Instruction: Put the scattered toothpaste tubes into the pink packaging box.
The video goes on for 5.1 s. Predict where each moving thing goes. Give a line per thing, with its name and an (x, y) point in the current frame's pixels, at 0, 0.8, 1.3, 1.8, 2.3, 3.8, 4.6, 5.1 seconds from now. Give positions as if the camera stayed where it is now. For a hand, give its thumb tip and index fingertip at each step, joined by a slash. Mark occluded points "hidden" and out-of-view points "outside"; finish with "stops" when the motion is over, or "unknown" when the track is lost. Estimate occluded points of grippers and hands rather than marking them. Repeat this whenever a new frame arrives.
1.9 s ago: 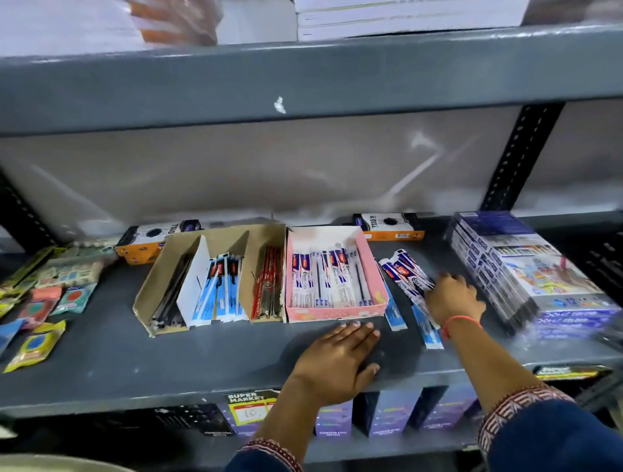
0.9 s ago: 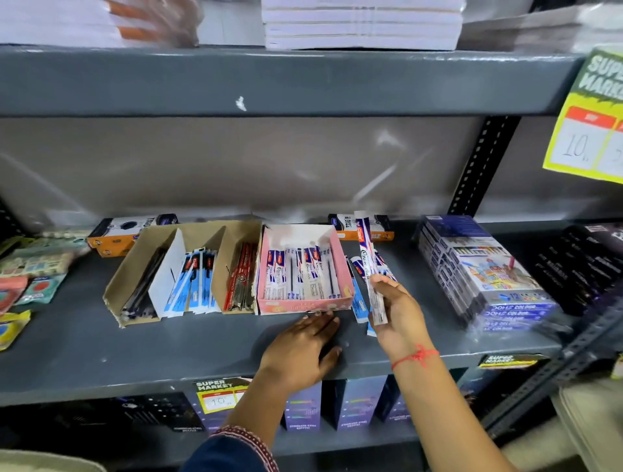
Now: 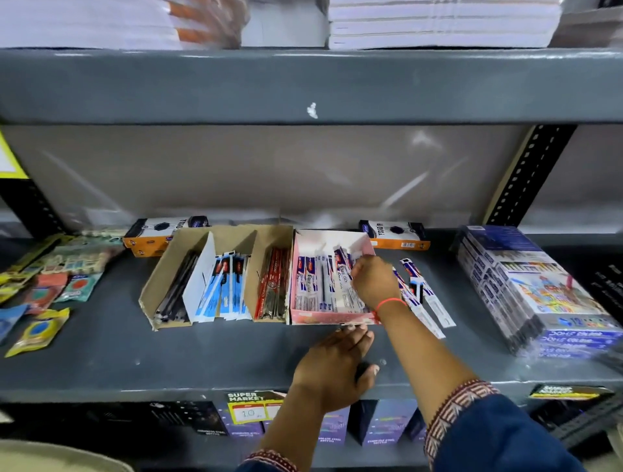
white and purple toothpaste pack: (417, 305) (417, 303) (430, 284) (386, 286) (369, 283) hidden hidden hidden
white and purple toothpaste pack: (428, 293) (428, 293) (428, 293) (428, 293) (428, 293) (433, 294) (404, 269) (371, 262)
right hand: (366, 273)/(357, 275) (420, 304)/(426, 297) (412, 296)/(430, 297) (372, 296)/(375, 289) (363, 294)/(363, 289) (438, 301)/(439, 303) (393, 294)/(399, 287) (369, 285)/(376, 274)

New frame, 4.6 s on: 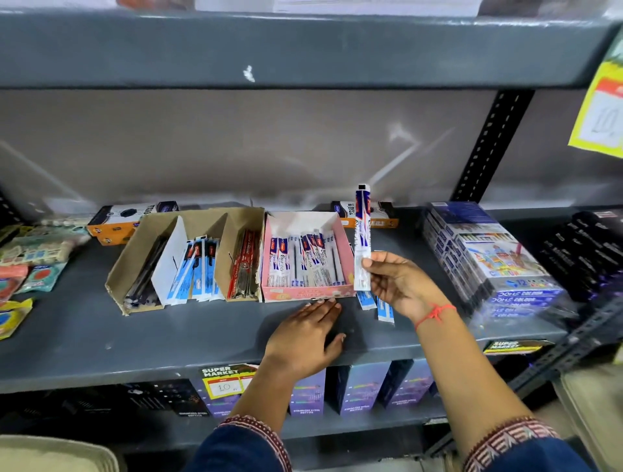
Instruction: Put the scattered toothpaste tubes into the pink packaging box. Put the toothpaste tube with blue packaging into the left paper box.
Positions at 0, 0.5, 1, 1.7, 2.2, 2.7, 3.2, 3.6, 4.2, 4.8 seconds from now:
white and purple toothpaste pack: (362, 238) (329, 231) (314, 247) hidden hidden hidden hidden hidden hidden hidden
light blue toothpaste pack: (385, 309) (385, 309) (385, 309) (379, 284) (390, 287) (383, 275) (386, 282) (404, 317) (25, 301) (24, 267)
left hand: (343, 330)/(340, 296) (342, 330)/(339, 297) (341, 329)/(338, 295) (343, 329)/(341, 295) (343, 330)/(341, 295) (343, 329)/(341, 295) (343, 329)/(340, 295) (330, 336)/(323, 303) (186, 339)/(162, 310) (169, 346)/(162, 328)
right hand: (358, 266)/(363, 259) (337, 259)/(342, 249) (328, 260)/(323, 265) (393, 290)/(398, 283) (394, 288)/(399, 286) (388, 291)/(393, 286) (368, 286)/(373, 277) (351, 284)/(357, 270) (213, 278)/(210, 269) (197, 256)/(198, 259)

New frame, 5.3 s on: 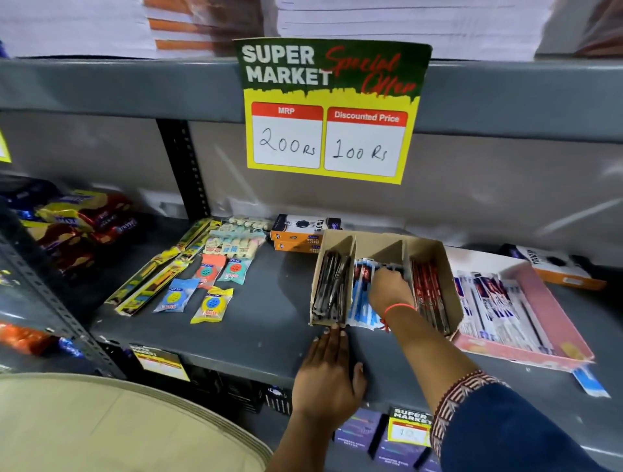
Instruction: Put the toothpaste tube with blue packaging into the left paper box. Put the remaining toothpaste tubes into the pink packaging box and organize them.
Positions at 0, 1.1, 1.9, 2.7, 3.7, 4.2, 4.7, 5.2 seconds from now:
light blue toothpaste pack: (588, 381) (588, 375) (600, 339) (567, 336) (437, 291) (364, 285) (357, 287) (361, 291)
left hand: (355, 368)/(340, 352) (537, 411)/(511, 363) (573, 412)/(559, 371) (502, 397)/(485, 356) (411, 375)/(398, 341) (352, 349)/(344, 326) (351, 361)/(345, 346) (350, 363)/(344, 344)
right hand: (386, 285)/(380, 285) (609, 366)/(607, 359) (596, 369)/(613, 364) (552, 382)/(574, 380) (438, 327)/(447, 316) (378, 293)/(366, 298) (370, 283)/(365, 282) (384, 287)/(377, 286)

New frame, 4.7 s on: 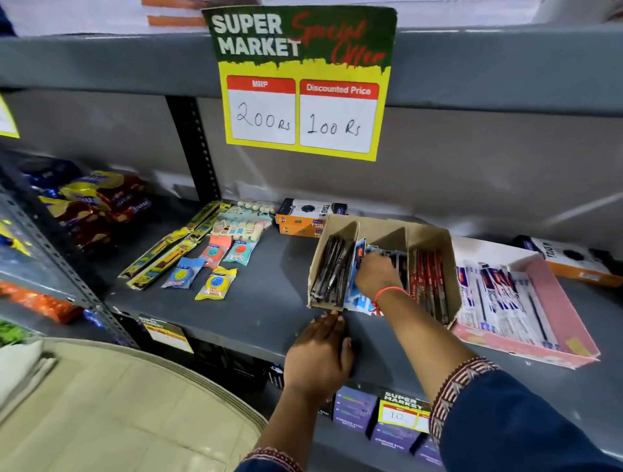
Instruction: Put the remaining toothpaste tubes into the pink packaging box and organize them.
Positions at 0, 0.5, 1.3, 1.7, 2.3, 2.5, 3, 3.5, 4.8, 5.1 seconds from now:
left hand: (346, 344)/(342, 329) (344, 345)/(341, 327) (491, 389)/(481, 351) (494, 389)/(485, 349) (494, 392)/(485, 351) (491, 396)/(482, 357) (497, 390)/(486, 349) (495, 392)/(485, 352) (492, 408)/(486, 369) (490, 404)/(485, 365)
right hand: (370, 268)/(367, 268) (384, 273)/(378, 272) (490, 313)/(495, 312) (491, 312)/(489, 311) (504, 303)/(493, 307) (503, 305)/(496, 303) (546, 313)/(536, 308) (544, 310)/(537, 306) (482, 306)/(512, 288) (477, 309)/(497, 291)

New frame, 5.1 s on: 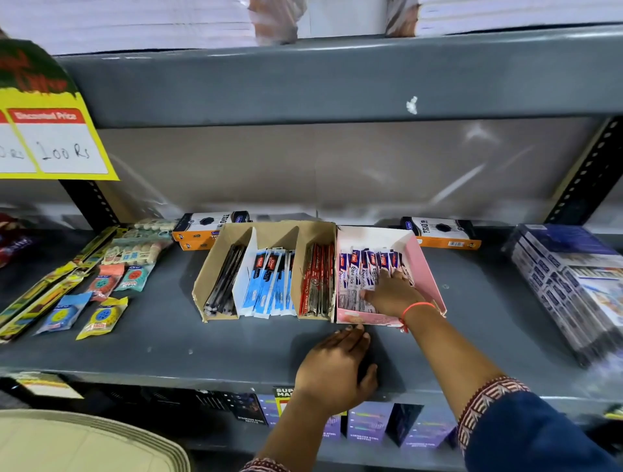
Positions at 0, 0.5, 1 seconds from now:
left hand: (371, 375)/(367, 341) (372, 377)/(368, 343) (373, 362)/(367, 326)
right hand: (361, 291)/(382, 271) (353, 295)/(366, 262) (359, 285)/(369, 250)

